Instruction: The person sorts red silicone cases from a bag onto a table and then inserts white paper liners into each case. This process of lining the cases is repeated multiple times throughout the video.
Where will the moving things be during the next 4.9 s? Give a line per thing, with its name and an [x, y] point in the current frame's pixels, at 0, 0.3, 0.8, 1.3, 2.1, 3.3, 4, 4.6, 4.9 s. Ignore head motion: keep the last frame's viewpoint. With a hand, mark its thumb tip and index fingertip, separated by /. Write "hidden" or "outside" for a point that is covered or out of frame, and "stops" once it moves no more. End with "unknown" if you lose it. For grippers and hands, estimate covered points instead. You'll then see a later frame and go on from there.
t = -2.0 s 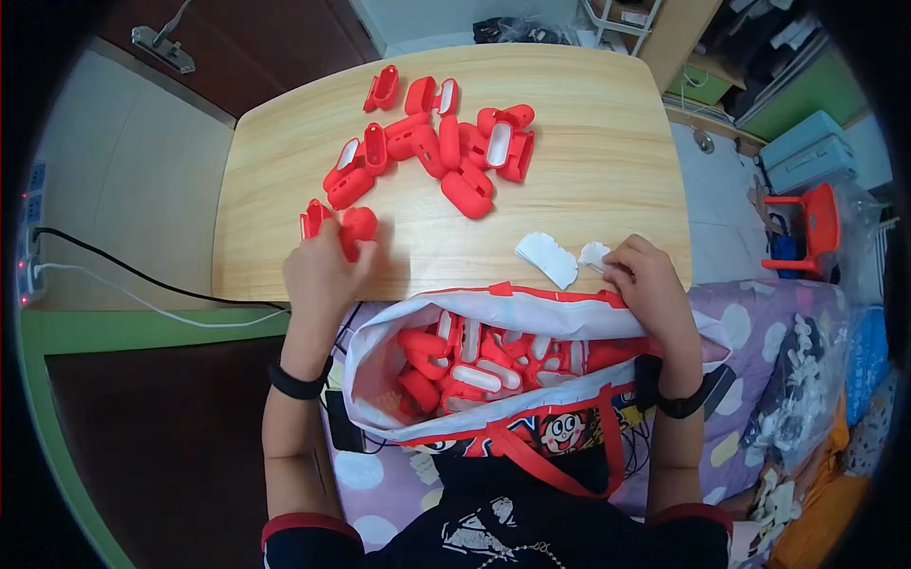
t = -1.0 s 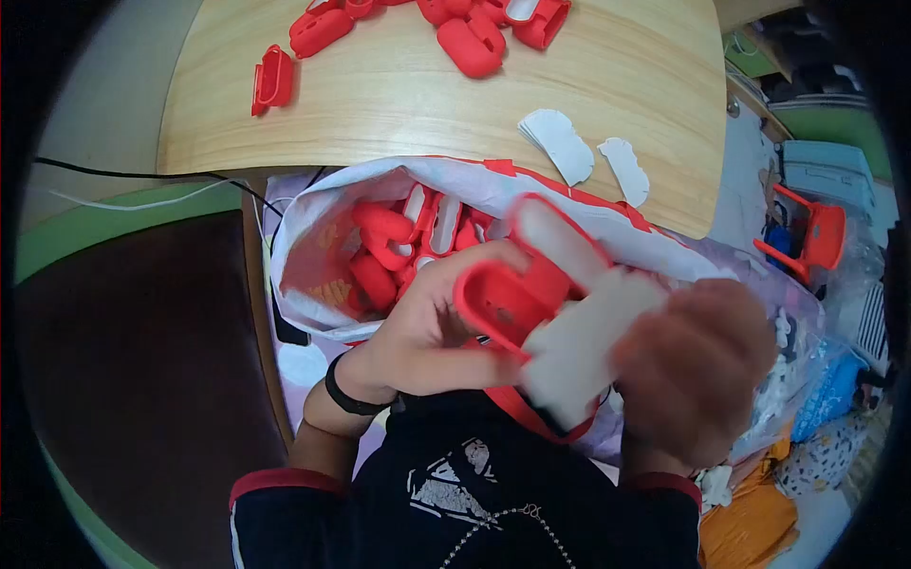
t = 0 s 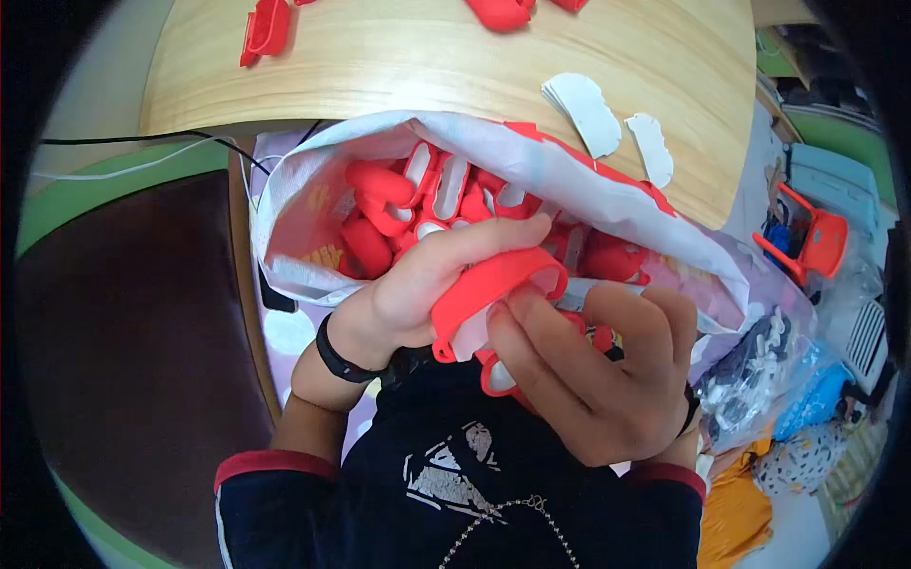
red silicone case: [491, 296] [489, 284] [482, 282] [485, 242] [481, 231] [470, 205] [492, 221] [459, 265] [460, 187]
white paper liner: [480, 327] [479, 314] [499, 294] [485, 265] hidden hidden hidden hidden hidden
white paper liner: hidden hidden hidden [580, 101] [498, 277] [486, 235] [502, 225] hidden hidden
left hand: [518, 211]/[557, 245] [508, 196]/[548, 226] [489, 188]/[542, 232] [486, 326]/[477, 222] [511, 285]/[497, 168] [515, 242]/[479, 142] [487, 290]/[489, 195] [421, 277]/[425, 250] [264, 41]/[223, 81]
right hand: [537, 364]/[528, 320] [531, 353]/[508, 307] [516, 344]/[484, 307] [579, 127]/[593, 111] [515, 344]/[505, 323] [494, 298]/[475, 264] [544, 425]/[548, 319] [507, 343]/[483, 306] [660, 188]/[676, 174]

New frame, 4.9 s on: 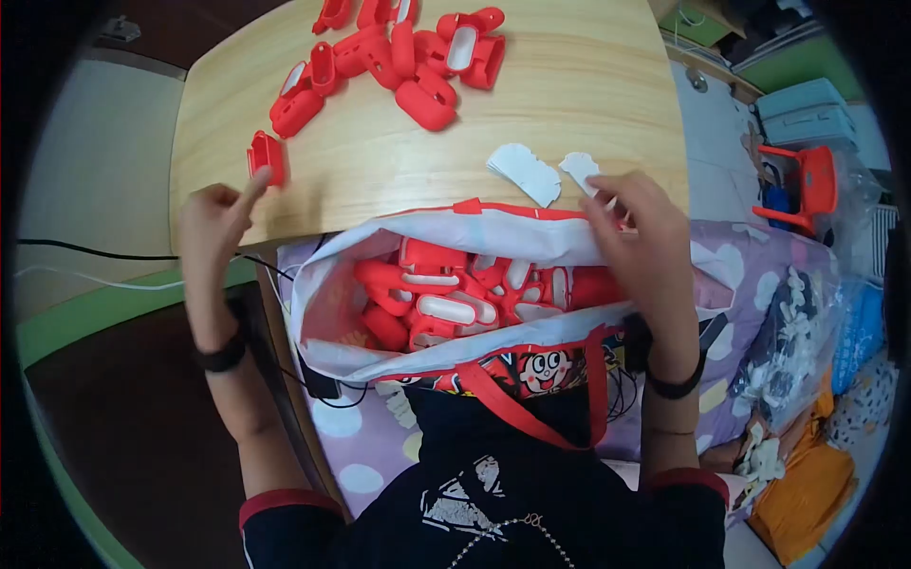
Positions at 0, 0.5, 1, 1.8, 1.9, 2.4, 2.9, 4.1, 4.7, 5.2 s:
red silicone case: [266, 158] [235, 174] [462, 353] [457, 330] [451, 332] [463, 308] [446, 288] [461, 252] [456, 295] [443, 292]
white paper liner: [582, 171] [574, 169] [488, 358] [437, 363] [439, 336] [446, 304] hidden hidden hidden hidden
white paper liner: hidden hidden hidden hidden hidden [506, 165] [524, 262] [472, 271] [457, 316] hidden
left hand: [267, 178]/[243, 210] [243, 194]/[225, 177] [413, 303]/[467, 311] [432, 289]/[487, 288] [414, 290]/[471, 282] [457, 337]/[431, 277] [493, 327]/[447, 289] [473, 292]/[438, 264] [447, 336]/[431, 293] [442, 117]/[372, 125]
right hand: [585, 213]/[594, 196] [592, 178]/[593, 171] [522, 373]/[509, 388] [480, 376]/[455, 355] [492, 350]/[466, 334] [518, 185]/[519, 171] [543, 320]/[552, 299] [490, 318]/[467, 278] [514, 344]/[494, 312] [581, 191]/[588, 179]

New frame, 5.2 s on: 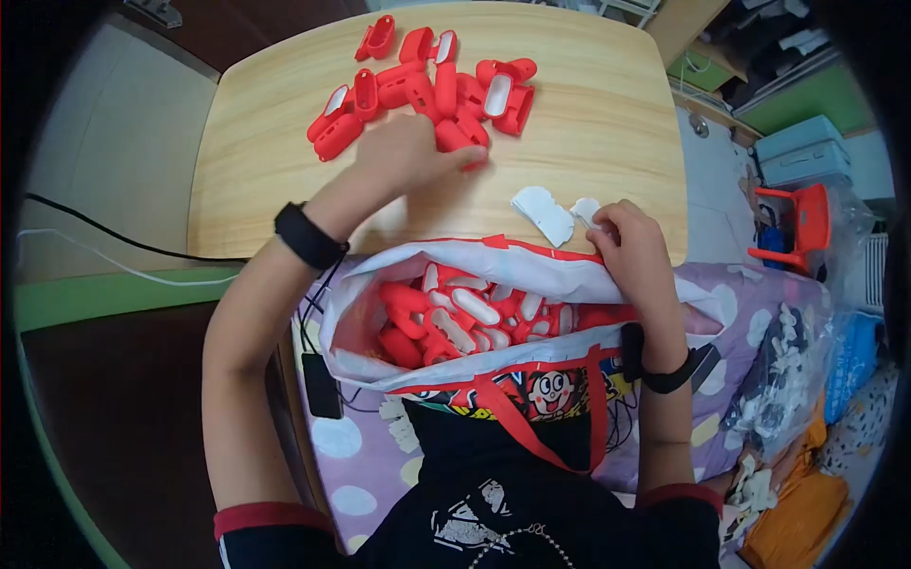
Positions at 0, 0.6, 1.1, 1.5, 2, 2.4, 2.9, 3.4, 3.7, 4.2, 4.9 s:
red silicone case: [463, 139] [468, 147] [432, 213] [488, 329] [481, 308] [485, 298] [479, 292] [488, 299] [488, 298] [463, 296] [390, 307]
white paper liner: [587, 212] [592, 216] [609, 211] [476, 355] [486, 316] [492, 301] [481, 291] [490, 303] [491, 301] [462, 285] [459, 289]
left hand: [477, 158]/[410, 158] [482, 153]/[446, 144] [449, 230]/[436, 173] [487, 365]/[485, 297] [484, 332]/[474, 284] [484, 320]/[471, 275] [484, 313]/[466, 268] [492, 317]/[481, 272] [506, 319]/[477, 275] [458, 308]/[455, 260] [378, 278]/[437, 257]
right hand: [593, 233]/[599, 223] [604, 228]/[607, 227] [628, 225]/[635, 208] [522, 391]/[514, 366] [491, 358]/[481, 331] [498, 346]/[483, 318] [493, 341]/[478, 310] [511, 346]/[489, 317] [503, 358]/[483, 320] [499, 332]/[480, 298] [531, 216]/[538, 205]

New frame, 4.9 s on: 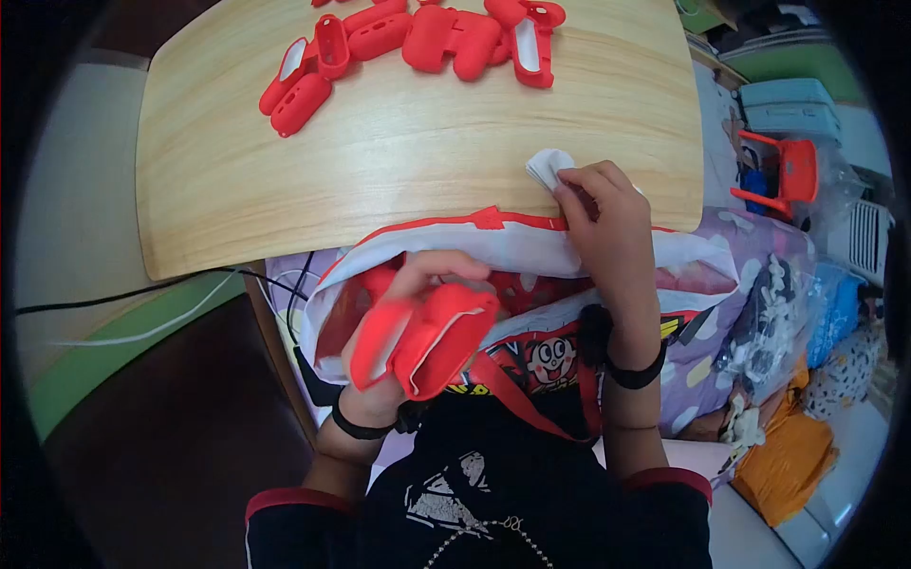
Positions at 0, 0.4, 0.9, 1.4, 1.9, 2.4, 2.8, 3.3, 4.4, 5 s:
red silicone case: [424, 341] [504, 301] [547, 310] [556, 315] [537, 305] [553, 299] [551, 299] [585, 366] [544, 316] [492, 310]
white paper liner: [552, 169] [601, 271] [567, 345] [560, 348] [552, 322] [565, 324] [569, 319] [599, 357] [551, 316] hidden
red and white tote bag: [512, 306] [512, 306] [512, 306] [512, 306] [512, 306] [512, 306] [512, 306] [512, 306] [512, 306] [542, 326]
left hand: [409, 317]/[472, 269] [479, 294]/[556, 285] [515, 303]/[582, 285] [535, 313]/[583, 289] [499, 290]/[567, 265] [529, 287]/[579, 260] [525, 286]/[574, 253] [585, 389]/[591, 310] [570, 335]/[542, 307] [466, 364]/[476, 294]
right hand: [561, 193]/[568, 180] [617, 303]/[619, 278] [582, 377]/[578, 357] [569, 377]/[563, 357] [558, 367]/[545, 351] [577, 367]/[567, 342] [567, 375]/[560, 352] [642, 378]/[645, 361] [568, 358]/[545, 341] [626, 421]/[607, 411]

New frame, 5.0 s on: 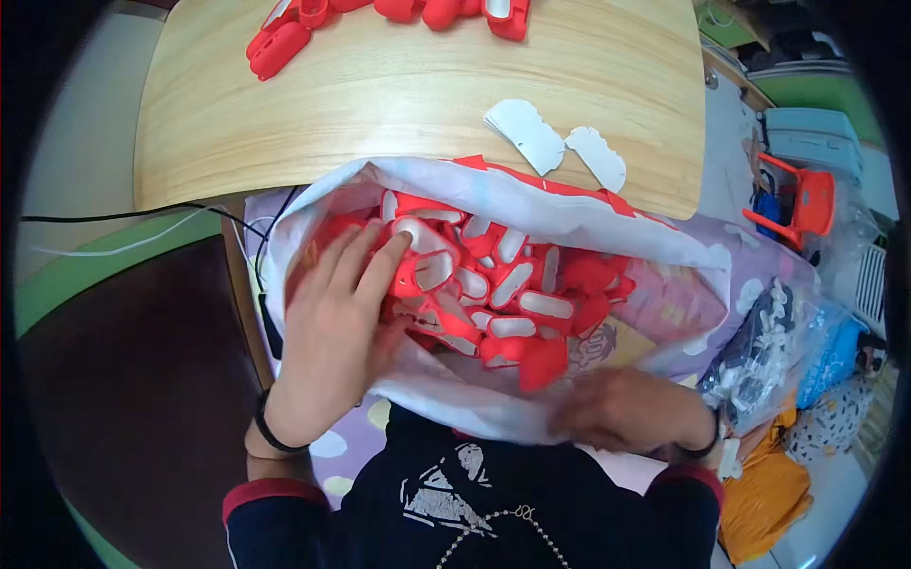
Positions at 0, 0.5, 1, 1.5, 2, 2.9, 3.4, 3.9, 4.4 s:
red silicone case: [507, 14] [507, 14] outside [343, 131] [449, 353] [459, 291] [466, 316] [453, 331] [417, 322]
white paper liner: [596, 156] [590, 146] [592, 147] [641, 159] [494, 366] [455, 315] [472, 323] [464, 331] hidden
red and white tote bag: [498, 299] [485, 305] [481, 279] stops
left hand: [392, 318]/[402, 235] [373, 417]/[362, 278] [540, 27]/[465, 5] [283, 149]/[328, 81] [463, 371]/[455, 293] [470, 323]/[451, 252] [467, 341]/[460, 277] [461, 360]/[441, 255] [388, 303]/[481, 276]
right hand: [579, 422]/[557, 407] [590, 155]/[608, 147] [608, 158]/[612, 158] [650, 160]/[654, 150] [523, 393]/[512, 381] [469, 345]/[455, 319] [517, 362]/[497, 332] [516, 151]/[527, 124] [552, 130]/[550, 119]

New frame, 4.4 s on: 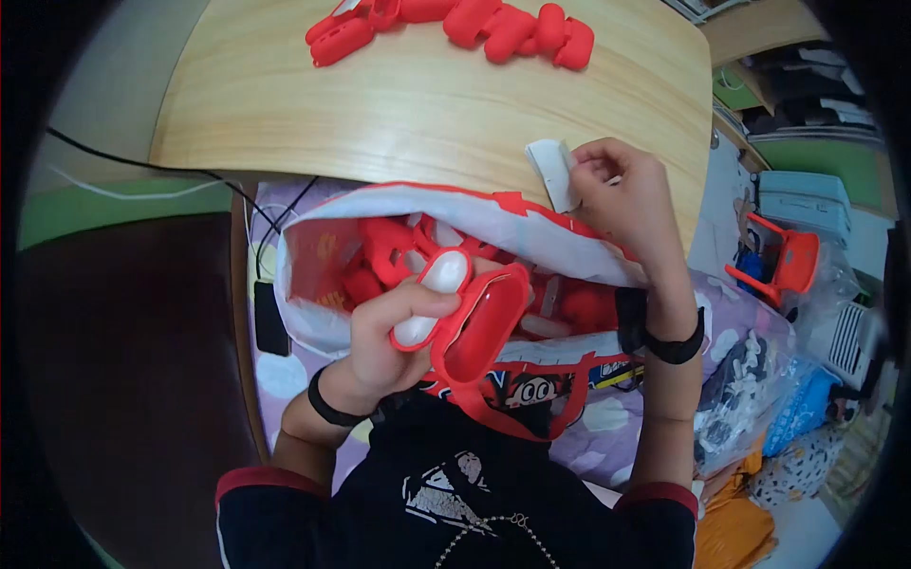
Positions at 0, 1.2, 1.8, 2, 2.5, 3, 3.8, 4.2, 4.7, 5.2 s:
red silicone case: [463, 313] [472, 318] [456, 313] [454, 313] [505, 307] hidden hidden hidden hidden hidden
red silicone case: [490, 27] [490, 27] [490, 27] [490, 27] [490, 27] [480, 31] [543, 335] [524, 290] [500, 286] [403, 290]
white paper liner: [559, 171] [479, 344] [481, 332] [489, 312] hidden hidden hidden hidden hidden hidden
white paper liner: hidden hidden hidden hidden [625, 198] [625, 198] [634, 269] [513, 324] [487, 310] [459, 296]
left hand: [442, 291]/[513, 284] [441, 279]/[522, 289] [428, 305]/[480, 290] [441, 303]/[491, 276] outside [471, 31]/[485, 1] [510, 354]/[520, 278] [510, 329]/[509, 269] [491, 319]/[490, 256] [401, 261]/[485, 248]
right hand: [581, 170]/[579, 160] [502, 386]/[487, 363] [483, 381]/[478, 352] [485, 366]/[478, 347] [532, 368]/[525, 350] [566, 334]/[560, 318] [653, 280]/[662, 253] [542, 357]/[542, 307] [539, 323]/[531, 290] [548, 180]/[561, 169]

